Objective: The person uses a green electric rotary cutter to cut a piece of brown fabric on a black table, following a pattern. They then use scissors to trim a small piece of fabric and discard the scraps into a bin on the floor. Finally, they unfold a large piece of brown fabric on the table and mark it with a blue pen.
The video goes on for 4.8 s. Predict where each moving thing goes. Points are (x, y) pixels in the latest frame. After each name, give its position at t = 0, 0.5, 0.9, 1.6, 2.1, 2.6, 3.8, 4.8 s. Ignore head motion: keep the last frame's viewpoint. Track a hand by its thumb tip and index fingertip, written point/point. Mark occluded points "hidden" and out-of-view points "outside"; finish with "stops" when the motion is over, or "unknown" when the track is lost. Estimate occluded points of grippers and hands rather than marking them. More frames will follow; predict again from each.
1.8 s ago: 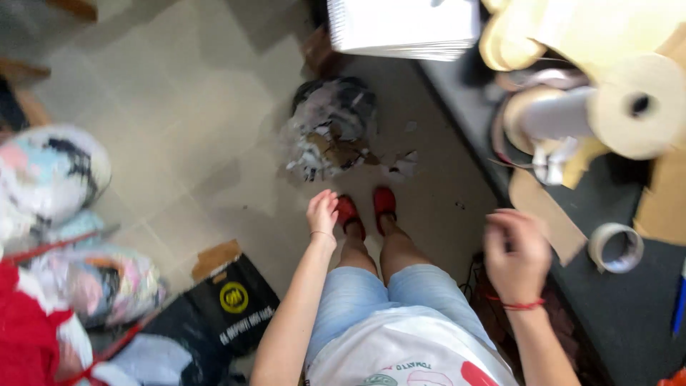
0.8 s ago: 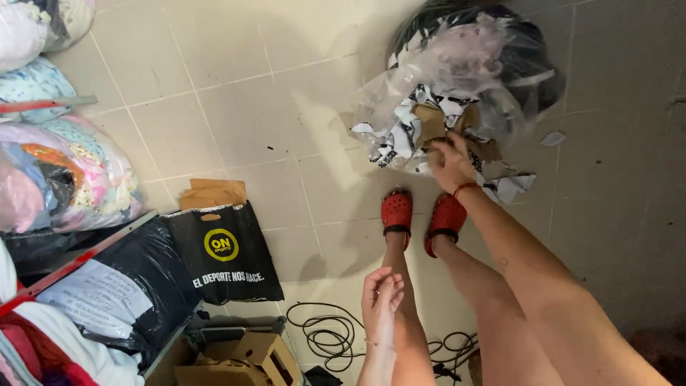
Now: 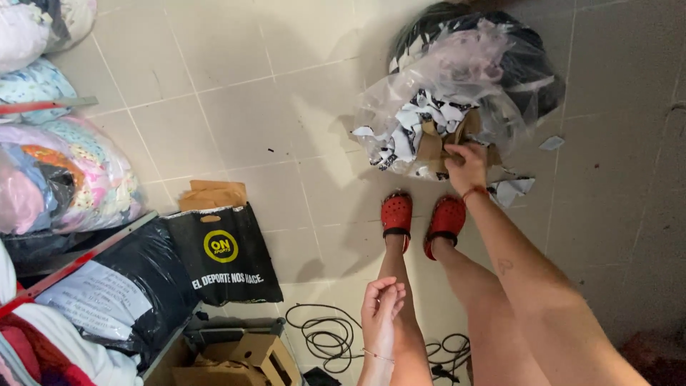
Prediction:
curved brown fabric scrap with thin tail: (463, 139) (506, 182) hidden outside (520, 198) (504, 148) (504, 148) hidden
angular brown fabric scrap: hidden hidden hidden hidden hidden (437, 151) (454, 166) outside
left hand: (392, 289)/(395, 283) (442, 345)/(445, 322) unknown
right hand: (454, 161)/(450, 149) (557, 230)/(550, 216) unknown

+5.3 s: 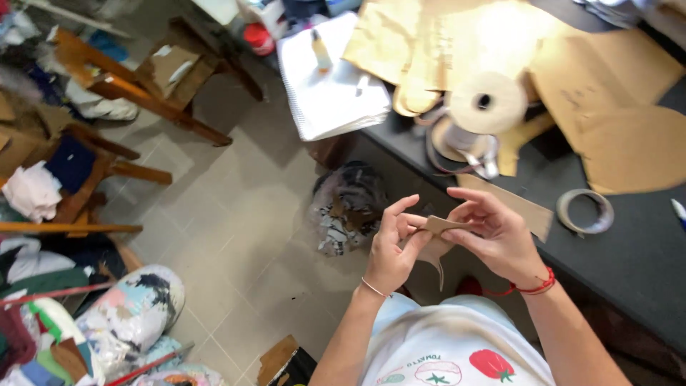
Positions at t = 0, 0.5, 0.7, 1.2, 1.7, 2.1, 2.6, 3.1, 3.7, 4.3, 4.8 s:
angular brown fabric scrap: (437, 236) (593, 260) (649, 231) (593, 170) (577, 194) stops
red-handled scissors: hidden outside outside outside outside outside outside outside (646, 182) (661, 166) (661, 166)
blue pen with white cap: (680, 214) (680, 214) (680, 214) (680, 214) (680, 214) (680, 214) (680, 214) outside (675, 153) outside outside
green electric rotary cutter: hidden hidden hidden hidden outside outside outside outside (685, 226) (676, 217) (664, 225)
paddle-shaped paper pattern: (635, 150) (635, 150) (635, 150) (635, 150) (635, 150) (635, 150) (635, 150) (635, 150) (635, 150) (662, 149) (599, 75)
wide paper pattern with handwriting: (590, 80) (590, 80) (590, 80) (590, 80) (590, 80) (590, 80) (590, 80) (590, 80) (590, 80) (616, 70) (548, 57)
left hand: (430, 234)/(417, 198) (548, 273)/(552, 269) (563, 268)/(565, 262) (546, 251)/(544, 245) (605, 246)/(602, 246) outside outside outside (631, 221)/(666, 203) (612, 137)/(602, 111) (523, 69)/(533, 43)
right hand: (446, 237)/(449, 191) (654, 239)/(652, 231) outside/(679, 219) (607, 186)/(600, 184) outside outside outside outside (676, 247)/outside (672, 233)/outside (654, 229)/outside

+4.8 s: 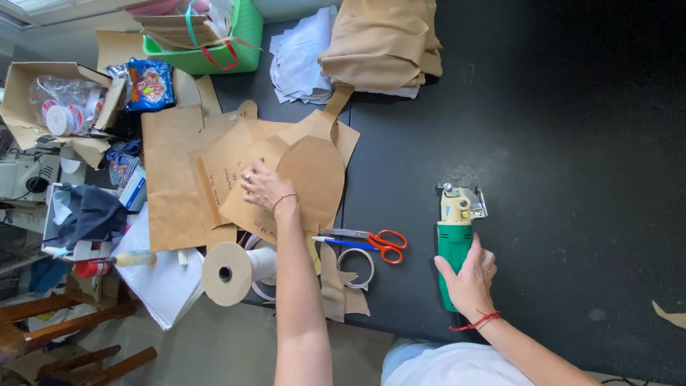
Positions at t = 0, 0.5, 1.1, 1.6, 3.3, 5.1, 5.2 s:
green electric rotary cutter: (456, 241) (427, 217) (420, 208) (376, 193) hidden (363, 198) (363, 198)
wide paper pattern with handwriting: (268, 188) (248, 200) stops
stack of cut beige fabric pieces: (381, 45) (385, 38) (288, 31) (294, 53) stops
large brown fabric sheet: (672, 316) (672, 316) (672, 316) (672, 316) hidden (644, 94) (673, 10)
left hand: (279, 182)/(269, 165) (371, 42)/(365, 78) (278, 51)/(286, 75) (325, 117)/(301, 97) unknown
right hand: (439, 260)/(473, 234) (414, 238)/(448, 211) (409, 233)/(440, 208) (361, 217)/(396, 192) (588, 309)/(571, 277) unknown

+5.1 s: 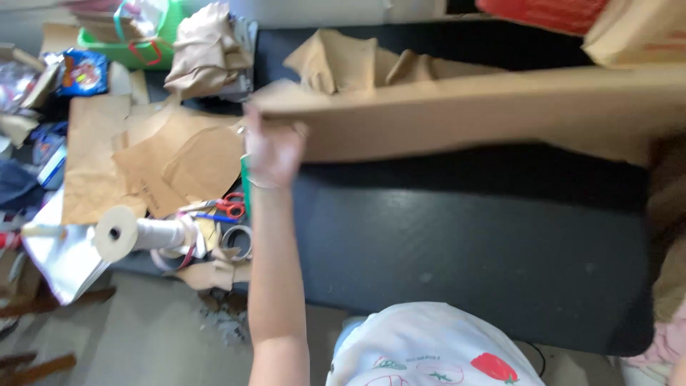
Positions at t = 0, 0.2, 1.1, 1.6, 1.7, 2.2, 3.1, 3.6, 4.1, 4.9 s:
blue pen with white cap: (217, 219) (217, 219) (217, 219) (217, 219) (217, 219) (217, 219) (217, 219) (217, 219) (212, 205) outside
large brown fabric sheet: (461, 107) (442, 44) (463, 186) (459, 193) (457, 189) (463, 191) (417, 171) stops
left hand: (251, 103)/(273, 94) (137, 84)/(151, 55) (292, 253)/(294, 253) (285, 269)/(272, 269) (281, 271)/(264, 271) (289, 271)/(303, 249) (301, 280)/(291, 272) (191, 272)/(200, 290) (185, 257)/(189, 276) outside

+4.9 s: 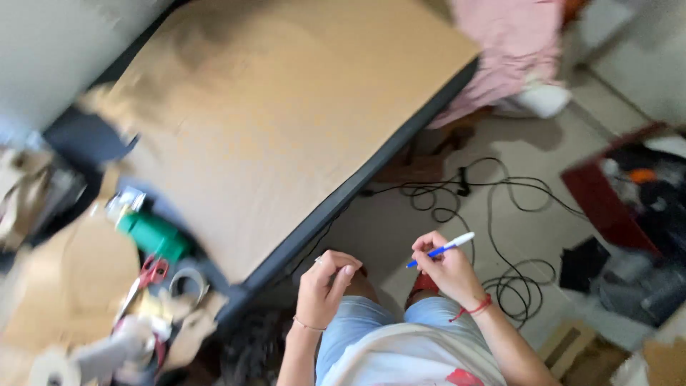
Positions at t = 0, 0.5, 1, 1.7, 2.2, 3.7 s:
blue pen with white cap: (442, 250) (252, 320) (162, 341) (158, 323) (141, 301) (358, 112)
large creased brown paper pattern: outside outside outside outside outside (311, 126)
left hand: (349, 265)/(355, 269) outside outside outside outside (308, 129)/(293, 117)
right hand: (415, 254)/(416, 252) (242, 336)/(237, 348) (159, 356)/(158, 361) (155, 334)/(154, 337) (131, 305)/(115, 295) (317, 114)/(321, 121)

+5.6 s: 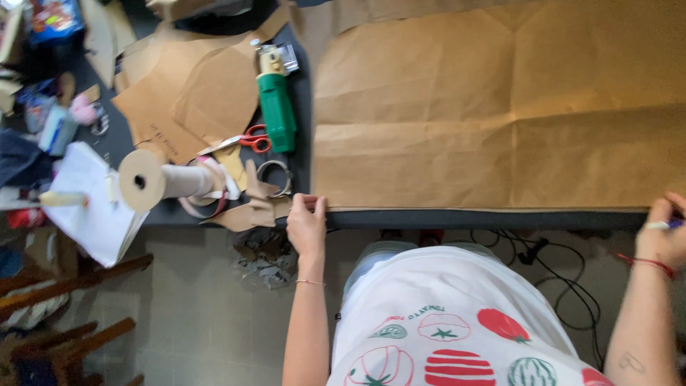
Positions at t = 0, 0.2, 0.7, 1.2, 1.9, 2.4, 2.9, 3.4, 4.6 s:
blue pen with white cap: (665, 224) (661, 226) outside (514, 188) (335, 193) (323, 217) (286, 225) (333, 174) outside
green electric rotary cutter: (275, 102) (275, 102) (275, 102) (275, 96) (237, 55) (239, 76) stops
large brown fabric sheet: (375, 15) (375, 15) (375, 15) (375, 15) (375, 15) (345, 5) outside outside (440, 2)
large creased brown paper pattern: (498, 113) (512, 125) (488, 124) (476, 128) stops
left hand: (321, 199)/(315, 204) (324, 199)/(316, 203) (324, 196)/(315, 201) (297, 149)/(303, 137) (258, 78)/(254, 58) (340, 21)/outside (292, 8)/outside (303, 47)/(307, 23) (492, 158)/(492, 118)
right hand: (663, 205)/(667, 195) (666, 204)/(671, 197) outside (497, 173)/(487, 168) (324, 185)/(332, 186) (322, 205)/(318, 212) (293, 219)/(284, 223) (339, 173)/(336, 165) outside

